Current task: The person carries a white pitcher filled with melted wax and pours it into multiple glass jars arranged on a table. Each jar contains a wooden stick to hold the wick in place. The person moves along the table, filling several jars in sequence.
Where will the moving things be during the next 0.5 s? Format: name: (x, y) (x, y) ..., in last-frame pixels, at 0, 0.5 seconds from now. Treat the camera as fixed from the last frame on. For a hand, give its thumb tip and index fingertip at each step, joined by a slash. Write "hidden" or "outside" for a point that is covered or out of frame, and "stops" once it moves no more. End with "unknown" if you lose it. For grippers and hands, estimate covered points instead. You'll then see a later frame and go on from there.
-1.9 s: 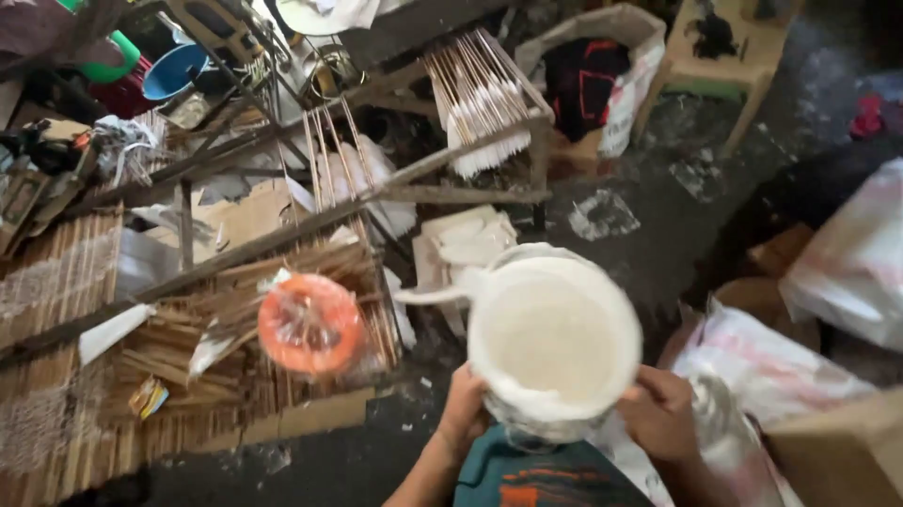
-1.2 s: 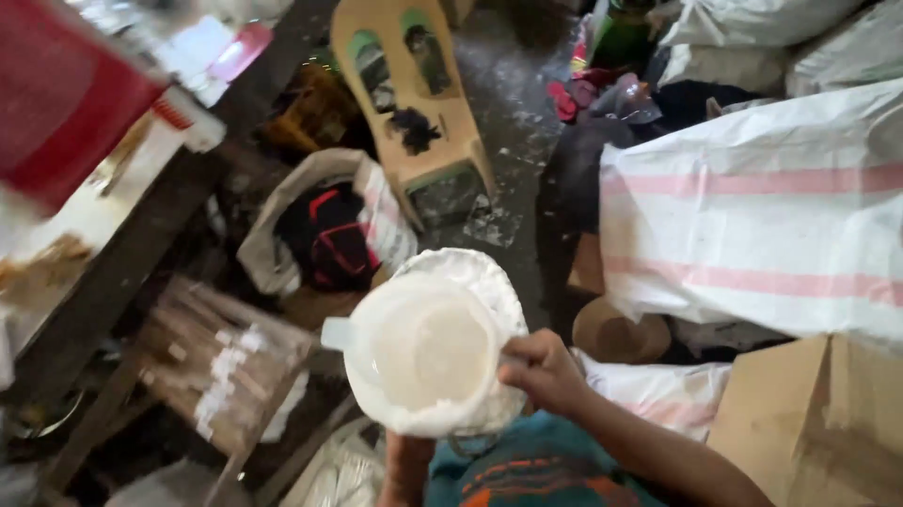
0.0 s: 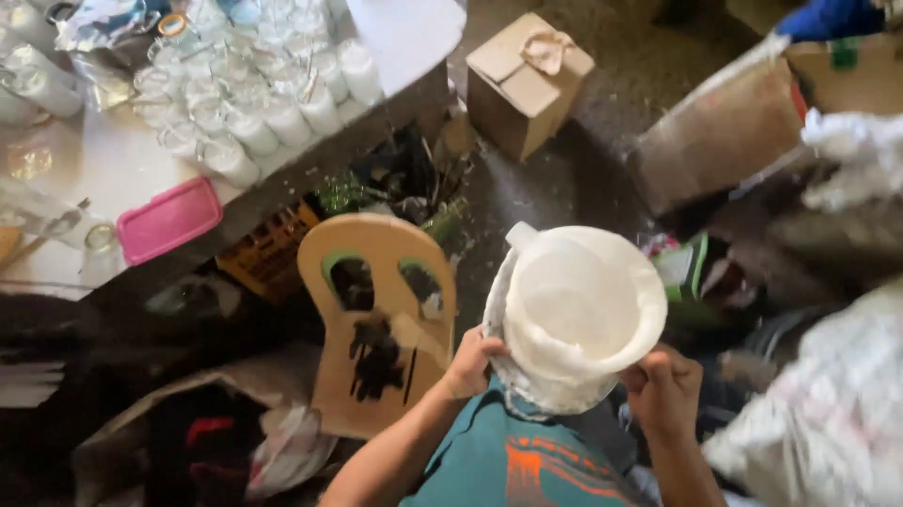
white plastic pitcher: (578, 310) (531, 116)
wax-coated round metal pan: (536, 345) (507, 171)
left hand: (507, 353)/(510, 337) (491, 190)/(489, 179)
right hand: (656, 356)/(658, 383) (594, 131)/(606, 138)

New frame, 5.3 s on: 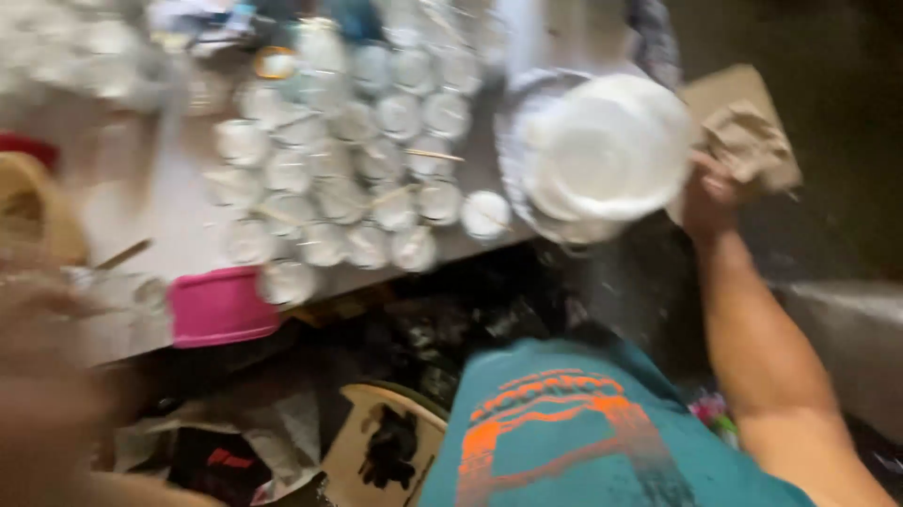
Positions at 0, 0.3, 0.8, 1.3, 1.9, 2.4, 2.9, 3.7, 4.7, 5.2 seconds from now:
white plastic pitcher: (607, 152) (599, 161) (609, 165) (641, 183) (849, 121) outside outside outside outside outside
wax-coated round metal pan: (550, 158) (550, 158) (571, 144) (574, 150) (721, 133) outside outside outside outside outside
left hand: (282, 362)/(268, 303) (547, 315)/(539, 296) (574, 236)/(556, 244) (572, 249)/(558, 244) (694, 239)/(683, 222) outside outside outside outside outside
right hand: (699, 171)/(683, 158) (657, 178)/(660, 187) (658, 204)/(680, 207) (681, 220)/(710, 224) (889, 185)/outside outside outside outside outside outside

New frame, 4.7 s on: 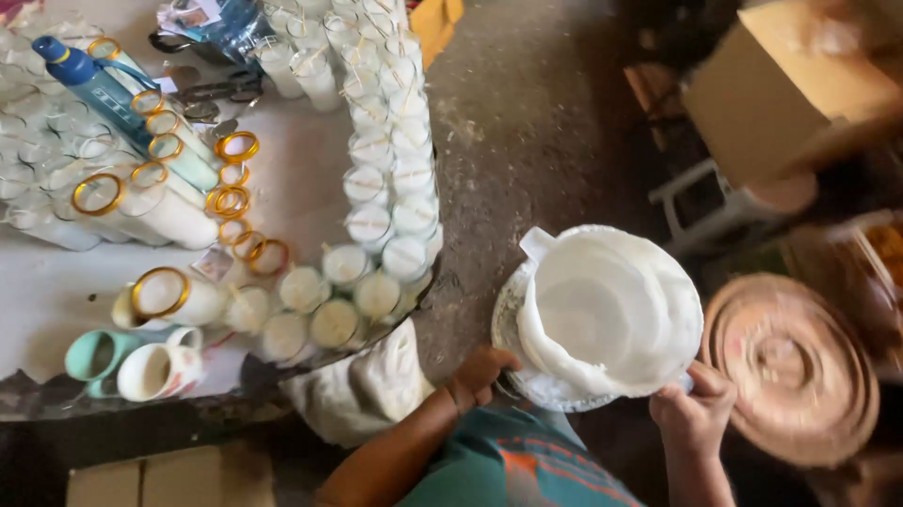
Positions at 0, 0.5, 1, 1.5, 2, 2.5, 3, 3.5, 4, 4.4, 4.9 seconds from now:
white plastic pitcher: (610, 313) (590, 80) outside outside outside outside outside outside stops
wax-coated round metal pan: (567, 331) (558, 149) (527, 23) outside outside outside outside outside outside outside outside
left hand: (515, 358)/(514, 363) (540, 174)/(535, 164) (515, 46)/(514, 48) outside outside outside outside outside outside outside outside
right hand: (655, 373)/(681, 393) (650, 94)/(647, 106) outside outside outside outside outside outside outside stops

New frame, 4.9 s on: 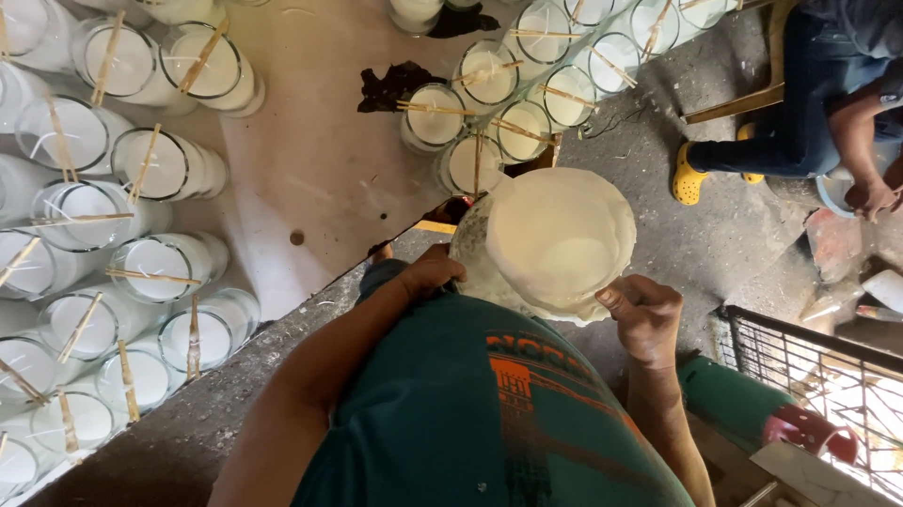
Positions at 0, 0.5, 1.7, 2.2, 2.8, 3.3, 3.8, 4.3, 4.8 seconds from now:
white plastic pitcher: (559, 242) (559, 242) (585, 229) (585, 229) (588, 226) (612, 207) (619, 204) stops
wax-coated round metal pan: (502, 258) (499, 257) (506, 248) (508, 246) (504, 246) (516, 245) (516, 245) (515, 243) (519, 232)
left hand: (464, 277)/(467, 262) (463, 277)/(466, 262) (462, 268)/(466, 255) (468, 269)/(471, 256) (464, 264)/(467, 253) (474, 257)/(475, 243) (475, 255)/(475, 239) (477, 253)/(469, 235) (486, 249)/(479, 230)
right hand: (598, 288)/(615, 309) (597, 290)/(612, 309) (620, 274)/(626, 305) (620, 274)/(626, 303) (616, 274)/(616, 300) (640, 251)/(638, 282) (653, 245)/(655, 279) stops

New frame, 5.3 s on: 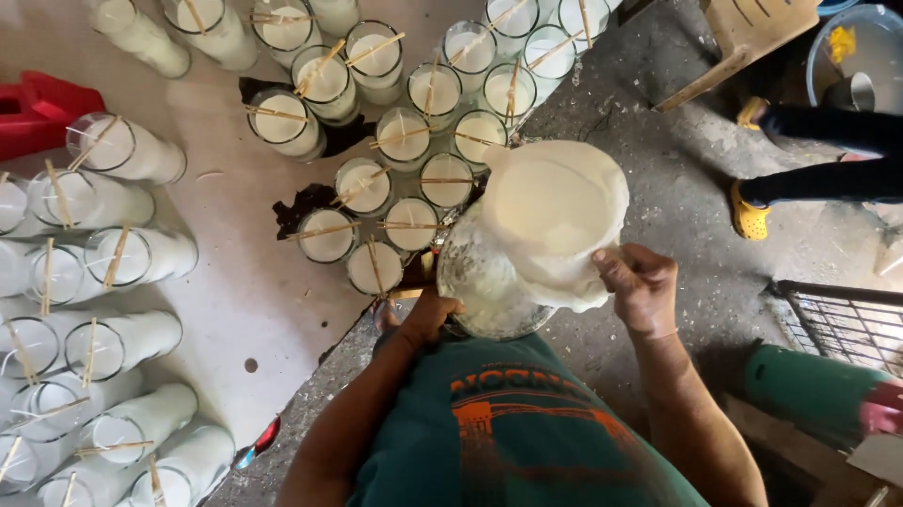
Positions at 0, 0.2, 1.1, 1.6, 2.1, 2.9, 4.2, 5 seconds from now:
white plastic pitcher: (555, 218) (563, 212) (567, 212) (563, 208) (573, 198) (588, 185) (598, 167) (619, 152)
wax-coated round metal pan: (497, 275) (503, 274) (511, 269) (512, 265) (511, 256) (521, 256) (523, 239) (535, 232)
left hand: (464, 307)/(452, 285) (477, 297)/(459, 285) (478, 298)/(471, 285) (480, 292)/(468, 274) (483, 284)/(464, 274) (490, 297)/(477, 279) (487, 276)/(480, 260) (500, 272)/(498, 255)
right hand: (596, 250)/(610, 284) (604, 236)/(618, 273) (611, 227)/(624, 262) (608, 224)/(623, 261) (619, 218)/(625, 256) (631, 189)/(637, 224) (643, 172)/(645, 210) (664, 145)/(667, 188)

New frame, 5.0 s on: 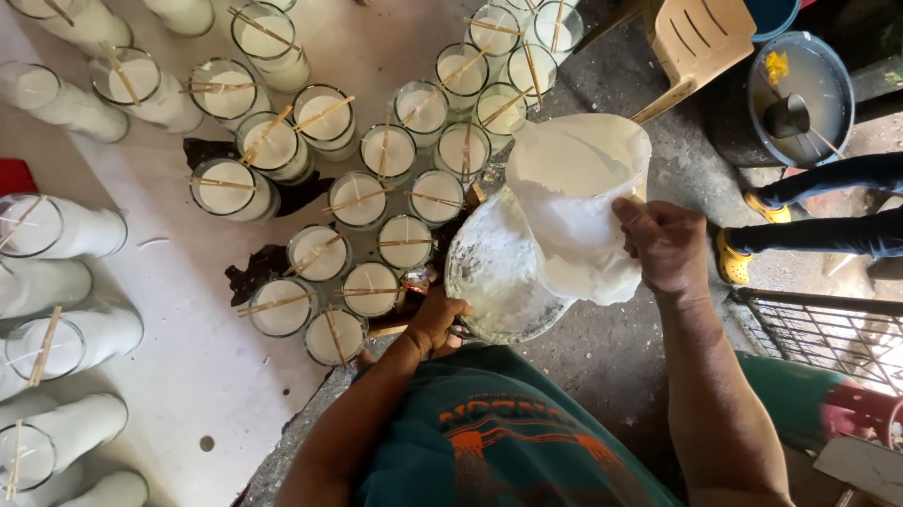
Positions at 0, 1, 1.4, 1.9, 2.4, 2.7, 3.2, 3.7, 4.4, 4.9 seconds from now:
white plastic pitcher: (578, 203) (581, 205) (605, 185) (625, 125) (636, 118) (638, 114) (637, 111) (657, 89) (664, 76) (666, 74)
wax-coated round metal pan: (505, 268) (507, 264) (515, 251) (545, 224) (550, 214) (553, 210) (548, 206) (553, 193) (565, 178) (567, 178)
left hand: (472, 311)/(470, 291) (473, 309)/(468, 288) (484, 286)/(478, 283) (530, 255)/(513, 258) (539, 248)/(510, 235) (541, 249)/(517, 231) (537, 246)/(504, 235) (536, 234)/(523, 231) (554, 213)/(530, 208) (554, 214)/(533, 210)
right hand: (621, 197)/(627, 238) (622, 203)/(629, 244) (652, 188)/(655, 228) (672, 135)/(687, 166) (689, 121)/(705, 150) (691, 114)/(708, 142) (692, 116)/(707, 144) (702, 90)/(715, 122) (711, 73)/(729, 101) (713, 68)/(730, 97)

